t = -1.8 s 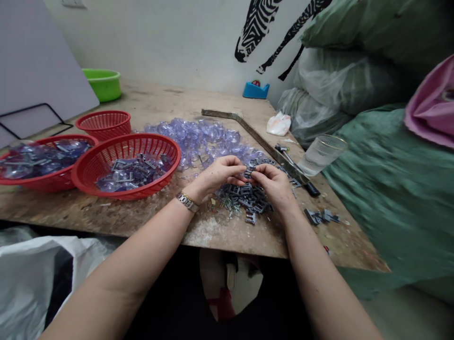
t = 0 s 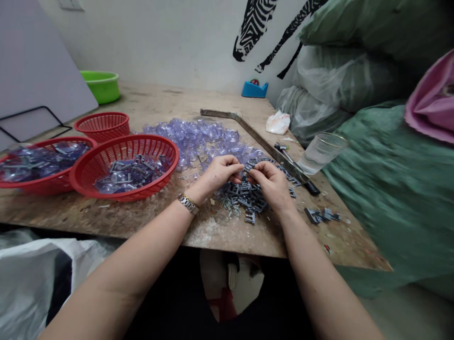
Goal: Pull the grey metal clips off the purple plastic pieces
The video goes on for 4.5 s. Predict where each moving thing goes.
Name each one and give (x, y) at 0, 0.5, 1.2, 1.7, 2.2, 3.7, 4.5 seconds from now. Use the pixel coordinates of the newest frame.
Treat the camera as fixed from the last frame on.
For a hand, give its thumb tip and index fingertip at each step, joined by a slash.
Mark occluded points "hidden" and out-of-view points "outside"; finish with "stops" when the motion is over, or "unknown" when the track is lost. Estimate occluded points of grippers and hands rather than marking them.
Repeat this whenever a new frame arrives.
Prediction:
right hand: (248, 170)/(254, 175) (249, 172)/(253, 176) (251, 173)/(254, 178) (245, 171)/(246, 167) (246, 172)/(248, 169) (252, 169)/(253, 166) (253, 171)/(254, 171)

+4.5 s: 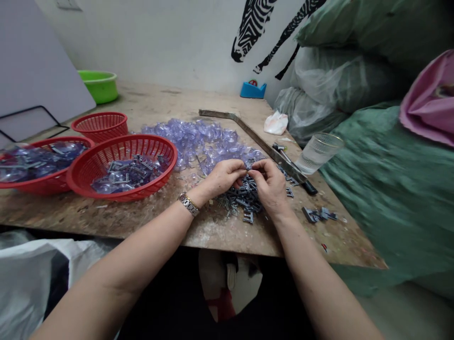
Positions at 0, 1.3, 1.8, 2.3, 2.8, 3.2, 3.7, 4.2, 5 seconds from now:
grey metal clip: hidden hidden hidden hidden (251, 160) (245, 166) (241, 165) (240, 162) (243, 161)
left hand: (246, 173)/(241, 178) (213, 128)/(213, 132) (224, 151)/(226, 152) (227, 154)/(229, 157) (234, 161)/(234, 162) (242, 168)/(239, 169) (233, 164)/(234, 163) (233, 162)/(229, 160) (240, 160)/(235, 166)
right hand: (251, 171)/(252, 171) (251, 176)/(244, 172) (243, 169)/(239, 163) (243, 169)/(239, 168) (248, 162)/(250, 163) (242, 163)/(248, 165) (237, 166)/(242, 165) stops

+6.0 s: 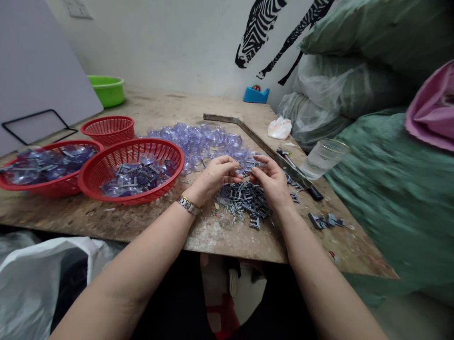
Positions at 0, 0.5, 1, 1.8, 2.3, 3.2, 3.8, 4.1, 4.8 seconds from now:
left hand: (241, 166)/(236, 168) (243, 167)/(238, 168) (237, 165)/(235, 165) (240, 166)/(236, 166) (247, 168)/(240, 170) (242, 169)/(238, 172) (242, 169)/(240, 177) (244, 169)/(241, 176) (241, 170)/(242, 174)
right hand: (250, 168)/(252, 159) (249, 168)/(247, 159) (245, 174)/(242, 161) (251, 165)/(254, 173) (250, 168)/(252, 170) (248, 170)/(251, 174) (250, 171)/(251, 176) (250, 171)/(253, 178) (244, 170)/(247, 169)

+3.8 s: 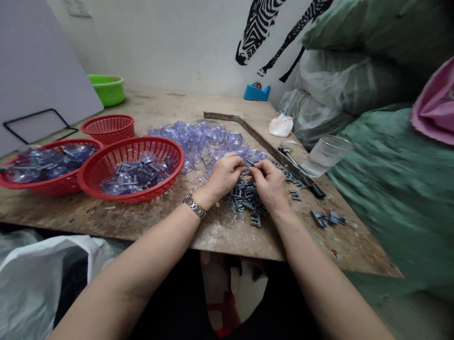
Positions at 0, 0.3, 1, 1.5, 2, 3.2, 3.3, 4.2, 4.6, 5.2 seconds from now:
left hand: (242, 167)/(240, 174) (245, 167)/(241, 174) (242, 168)/(243, 172) (241, 170)/(242, 175) (241, 170)/(239, 175) (245, 167)/(244, 171) (245, 167)/(244, 172) (247, 171)/(242, 176) (247, 168)/(244, 174) (247, 169)/(248, 169)
right hand: (250, 168)/(252, 174) (251, 169)/(253, 175) (245, 168)/(248, 166) (244, 169)/(245, 165) (245, 169)/(249, 169) (245, 169)/(248, 168) (246, 169)/(248, 167) (246, 169)/(252, 174) (247, 168)/(252, 164) (250, 168)/(254, 165)

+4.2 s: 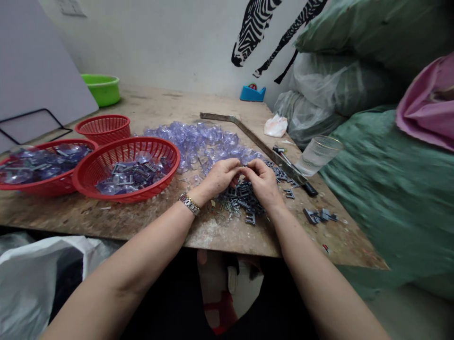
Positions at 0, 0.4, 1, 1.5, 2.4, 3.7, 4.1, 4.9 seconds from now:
translucent purple plastic piece: (242, 164) (243, 165) (242, 165) (244, 165) (127, 136) hidden hidden hidden
grey metal clip: (245, 164) (246, 163) (246, 163) (248, 164) (129, 131) hidden hidden hidden
left hand: (241, 170)/(237, 175) (242, 167)/(239, 173) (242, 169)/(243, 168) (246, 167)/(241, 169) (129, 113)/(149, 112) (240, 173)/(240, 174) (242, 174)/(240, 177) (231, 161)/(231, 165)
right hand: (241, 168)/(247, 173) (242, 168)/(247, 164) (245, 167)/(249, 164) (245, 168)/(246, 164) (248, 172)/(245, 174) (244, 169)/(245, 176) (242, 168)/(245, 173) (242, 167)/(249, 172)

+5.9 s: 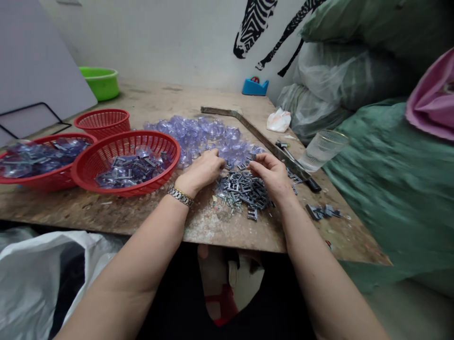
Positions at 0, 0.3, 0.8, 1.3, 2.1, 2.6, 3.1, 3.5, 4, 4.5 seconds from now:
translucent purple plastic piece: hidden (224, 157) (237, 164) (238, 165) stops
left hand: (219, 169)/(221, 172) (224, 160)/(225, 164) (239, 158)/(232, 160) (241, 161)/(236, 163) (239, 159)/(236, 161) (240, 160)/(236, 163) (240, 161)/(237, 165) stops
right hand: (248, 162)/(252, 162) (246, 164)/(251, 168) (242, 166)/(248, 169) (244, 166)/(249, 170) (246, 162)/(251, 168) (246, 165)/(250, 170) (245, 166)/(249, 172) (246, 166)/(251, 172) (246, 166)/(251, 172) (244, 166)/(241, 164)

